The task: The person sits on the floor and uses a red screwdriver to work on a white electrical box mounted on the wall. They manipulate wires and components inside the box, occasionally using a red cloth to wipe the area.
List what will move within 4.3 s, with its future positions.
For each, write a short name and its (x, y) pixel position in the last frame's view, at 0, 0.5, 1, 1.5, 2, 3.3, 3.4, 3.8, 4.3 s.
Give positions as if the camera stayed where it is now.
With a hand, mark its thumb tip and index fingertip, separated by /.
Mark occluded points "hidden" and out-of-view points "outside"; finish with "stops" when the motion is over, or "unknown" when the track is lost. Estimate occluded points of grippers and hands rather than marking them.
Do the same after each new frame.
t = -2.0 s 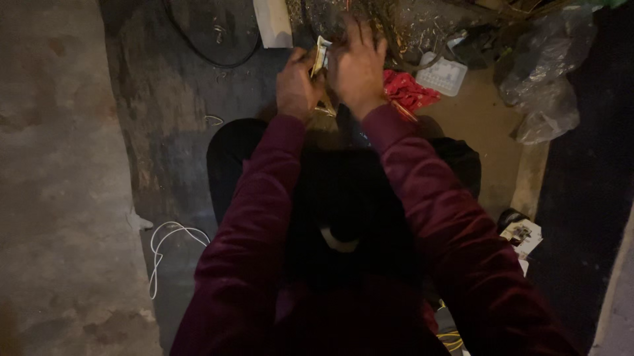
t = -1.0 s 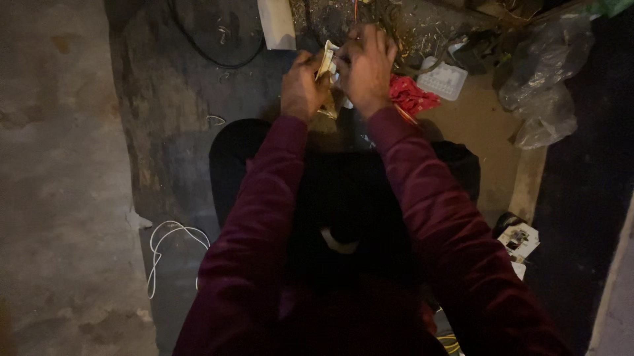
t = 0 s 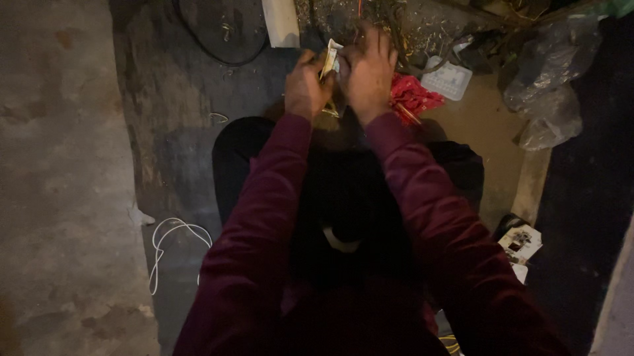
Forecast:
white electrical box: (334, 79) (333, 72) (311, 64) (308, 65) (311, 66) (316, 61) (321, 64) (340, 78) (338, 81)
red patterned cloth: (413, 96) (402, 94) (406, 94) (398, 98) (401, 105) (401, 105) (401, 105) (401, 105) (401, 117)
left hand: (332, 74)/(325, 48) (317, 65)/(307, 45) (293, 60)/(277, 43) (293, 60)/(277, 45) (297, 64)/(277, 44) (300, 58)/(284, 49) (307, 64)/(293, 51) (321, 74)/(312, 52) (316, 74)/(307, 62)
right hand: (342, 60)/(346, 52) (389, 112)/(386, 106) (420, 100)/(419, 97) (383, 117)/(387, 113) (371, 139)/(372, 136) (398, 69)/(400, 78) (397, 78)/(400, 86) (370, 109)/(379, 104) (375, 115)/(370, 110)

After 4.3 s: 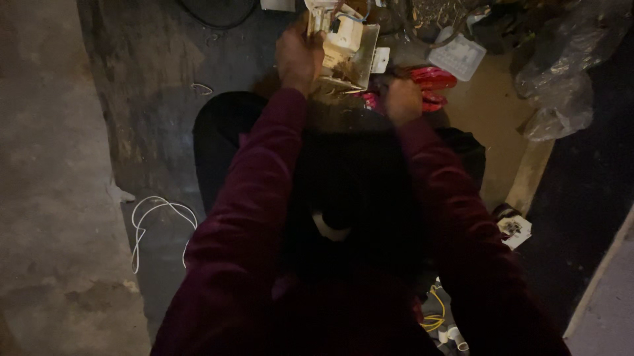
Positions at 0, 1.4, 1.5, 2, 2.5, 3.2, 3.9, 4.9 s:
white electrical box: (344, 45) (341, 46) (339, 46) (341, 43) (338, 43) (327, 41) (328, 39) (331, 39)
left hand: (320, 36)/(311, 21) (317, 32)/(312, 15) (314, 35)/(306, 15) (318, 33)/(310, 15) (319, 32)/(311, 10) (325, 40)/(318, 11) (324, 38)/(319, 11) (327, 39)/(323, 8)
right hand: (381, 88)/(377, 81) (381, 103)/(387, 105) (383, 105)/(393, 105) (391, 86)/(386, 85) (373, 42)/(374, 32) (333, 15)/(325, 10) (339, 25)/(340, 16) (340, 30)/(335, 2)

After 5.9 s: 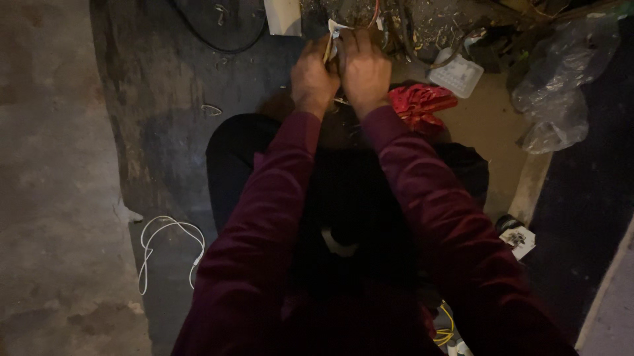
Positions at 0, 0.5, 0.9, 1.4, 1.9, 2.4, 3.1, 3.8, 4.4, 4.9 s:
white electrical box: (337, 60) (336, 59) (350, 64) (349, 65) (345, 69) stops
red screwdriver: (421, 105) (421, 105) (421, 105) (404, 107) (409, 110) (439, 120) (485, 94) (405, 68) (409, 73) (405, 75)
left hand: (332, 61)/(328, 32) (332, 61)/(326, 31) (333, 54)/(324, 32) (329, 59)/(322, 41) (323, 62)/(311, 41) stops
right hand: (340, 41)/(348, 30) (345, 43)/(347, 29) (396, 60)/(405, 46) (417, 102)/(434, 90) (461, 89)/(460, 90) (485, 120)/(488, 113) (507, 107)/(531, 92) (420, 78)/(439, 65) (428, 84)/(446, 70) (424, 88)/(440, 74)

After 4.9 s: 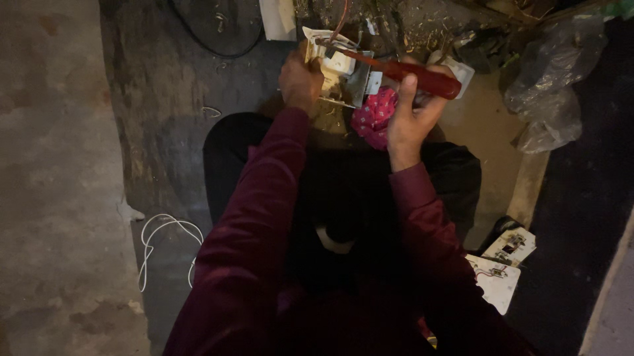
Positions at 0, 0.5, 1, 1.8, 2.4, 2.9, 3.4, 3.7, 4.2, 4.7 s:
red screwdriver: (394, 69) (394, 68) (389, 75) (402, 86) (409, 81) (409, 73) stops
left hand: (317, 60)/(304, 43) (318, 61)/(307, 54) (318, 60)/(305, 47) (321, 63)/(312, 41) (325, 63)/(315, 40) stops
right hand: (411, 79)/(427, 67) (408, 79)/(426, 68) (429, 92)/(445, 78) (429, 106)/(437, 101) (446, 81)/(461, 81) (440, 96)/(455, 82) (434, 95)/(452, 89) (438, 92)/(454, 86) (433, 92)/(451, 80) (432, 93)/(442, 84)

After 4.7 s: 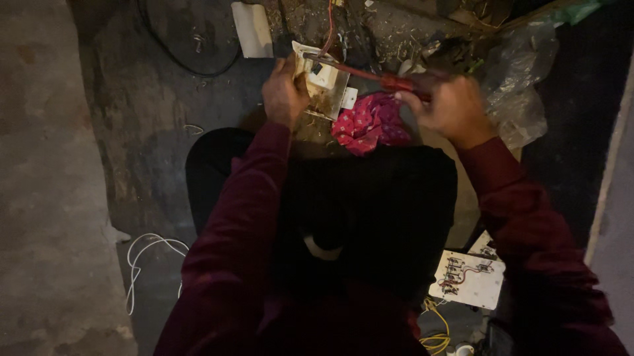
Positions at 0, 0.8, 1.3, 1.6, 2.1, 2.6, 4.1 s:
red screwdriver: (384, 80) (374, 99) (387, 93) (392, 76) (388, 79) (381, 88) (375, 93)
right hand: (404, 99)/(414, 90) (384, 118)/(388, 92) (396, 93)/(391, 93) (404, 95)/(408, 70) (399, 102)/(403, 80) (395, 103)/(399, 76) (395, 112)/(387, 88)

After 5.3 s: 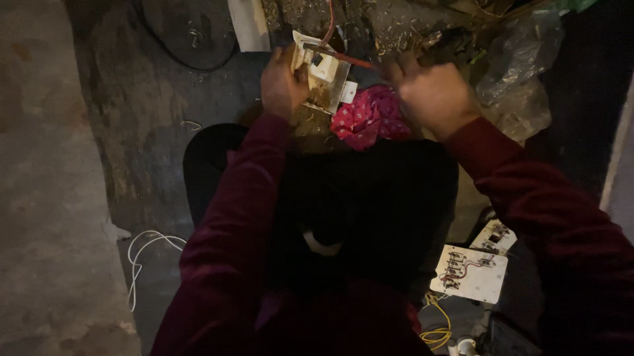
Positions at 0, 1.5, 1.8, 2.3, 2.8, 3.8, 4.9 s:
white electrical box: (321, 72) (324, 73) (324, 72) (325, 77) (323, 78) (291, 43) (291, 43)
red screwdriver: (379, 67) (387, 59) (385, 88) (391, 60) (384, 129) (363, 129) (372, 112)
left hand: (302, 68)/(293, 44) (306, 71)/(295, 47) (308, 69)/(296, 45) (309, 73)/(299, 50) (310, 75)/(297, 56) (315, 125)/(307, 117) (302, 93)/(287, 72)
right hand: (410, 79)/(398, 57) (398, 74)/(421, 65) (386, 83)/(382, 98) (409, 71)/(415, 55) (395, 120)/(380, 136) (366, 151)/(365, 150) (365, 125)/(372, 131)

